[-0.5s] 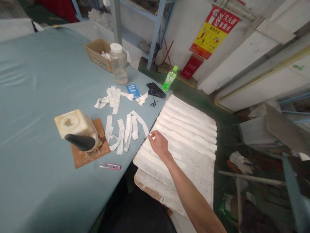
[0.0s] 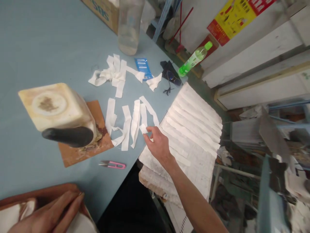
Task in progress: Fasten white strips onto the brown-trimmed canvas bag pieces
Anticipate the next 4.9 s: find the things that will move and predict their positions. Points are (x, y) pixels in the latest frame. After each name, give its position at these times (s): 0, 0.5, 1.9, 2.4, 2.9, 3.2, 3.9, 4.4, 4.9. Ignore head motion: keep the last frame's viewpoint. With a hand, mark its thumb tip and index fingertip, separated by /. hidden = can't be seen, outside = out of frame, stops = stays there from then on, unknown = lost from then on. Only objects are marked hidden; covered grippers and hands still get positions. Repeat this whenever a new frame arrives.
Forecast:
brown-trimmed canvas bag piece: hidden (38, 209) hidden hidden outside hidden hidden hidden hidden
white fabric strip: (118, 138) (118, 138) (115, 130) (122, 124) hidden hidden hidden hidden hidden
right hand: (145, 135)/(145, 130) (129, 141)/(128, 138) (116, 132)/(117, 131) (130, 119)/(128, 124) outside unknown

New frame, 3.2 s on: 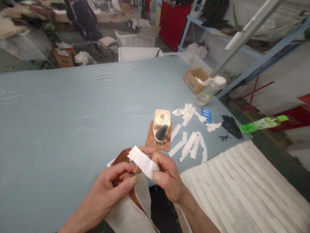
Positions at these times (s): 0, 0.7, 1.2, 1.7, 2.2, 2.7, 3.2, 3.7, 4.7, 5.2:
brown-trimmed canvas bag piece: (133, 207) outside outside outside outside outside outside outside outside outside
white fabric strip: (144, 162) outside outside outside outside outside outside outside outside outside
left hand: (138, 178)/(135, 180) outside/(40, 219) outside/(37, 211) outside/(48, 232) outside outside outside outside outside outside
right hand: (147, 175)/(154, 177) (28, 231)/outside (19, 207)/(13, 205) outside/(26, 204) outside outside outside outside outside outside

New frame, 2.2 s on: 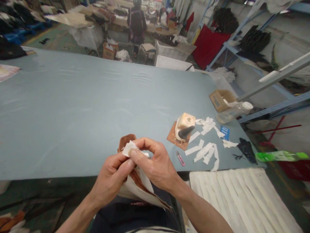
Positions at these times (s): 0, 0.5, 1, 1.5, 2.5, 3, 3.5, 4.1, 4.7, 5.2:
brown-trimmed canvas bag piece: (136, 185) (114, 189) (111, 181) (114, 171) (112, 179) (115, 175) (119, 170) (120, 171) (112, 163) (117, 183)
white fabric strip: (130, 150) (130, 162) (123, 167) (121, 159) (116, 163) (116, 160) (118, 156) (119, 157) (120, 159) (125, 177)
left hand: (136, 156)/(135, 167) (97, 149)/(98, 177) (115, 166)/(113, 177) (118, 153)/(102, 171) (112, 158)/(101, 174) (112, 155)/(99, 169) (114, 158)/(117, 161) (112, 157)/(116, 160) (115, 158)/(116, 161) (115, 159)/(117, 164)
right hand: (129, 151)/(129, 154) (128, 162)/(131, 169) (120, 167)/(123, 173) (119, 159)/(128, 162) (115, 162)/(125, 166) (114, 162)/(122, 164) (113, 157)/(123, 158) (116, 153)/(125, 157) (118, 150)/(123, 159) (111, 154)/(114, 146)

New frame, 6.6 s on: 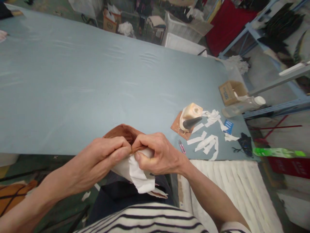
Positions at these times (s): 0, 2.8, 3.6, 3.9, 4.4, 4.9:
left hand: (126, 148)/(121, 163) (1, 155)/(16, 159) unknown

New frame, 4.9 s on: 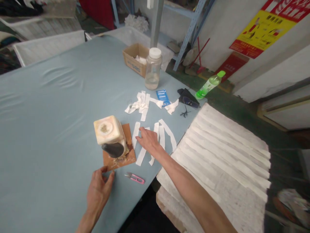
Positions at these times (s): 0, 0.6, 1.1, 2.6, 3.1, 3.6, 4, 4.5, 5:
bunch of white fabric strips: (155, 137) (153, 141) (154, 138) (152, 139) (155, 151) outside outside hidden outside
right hand: (139, 136)/(140, 131) (140, 129)/(143, 125) (154, 122)/(154, 124) (151, 143)/(154, 144) (156, 157)/(158, 163) outside outside unknown

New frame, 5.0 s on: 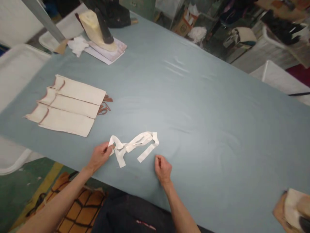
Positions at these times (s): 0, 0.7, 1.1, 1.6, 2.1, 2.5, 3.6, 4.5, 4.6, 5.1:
bunch of white fabric strips: (135, 144) (133, 145) (119, 151) (122, 148) (120, 150) (111, 157) (94, 172) stops
white fabric strip: hidden hidden hidden hidden (107, 138) (85, 135) (70, 178) (53, 217) (44, 226) outside
left hand: (116, 144)/(115, 146) (115, 147)/(114, 149) (111, 149)/(111, 155) (113, 140)/(116, 139) (105, 138)/(109, 137) (86, 134)/(89, 138) (56, 198)/(60, 191) (31, 230)/(54, 202) (27, 229)/(53, 201) outside/(44, 231)

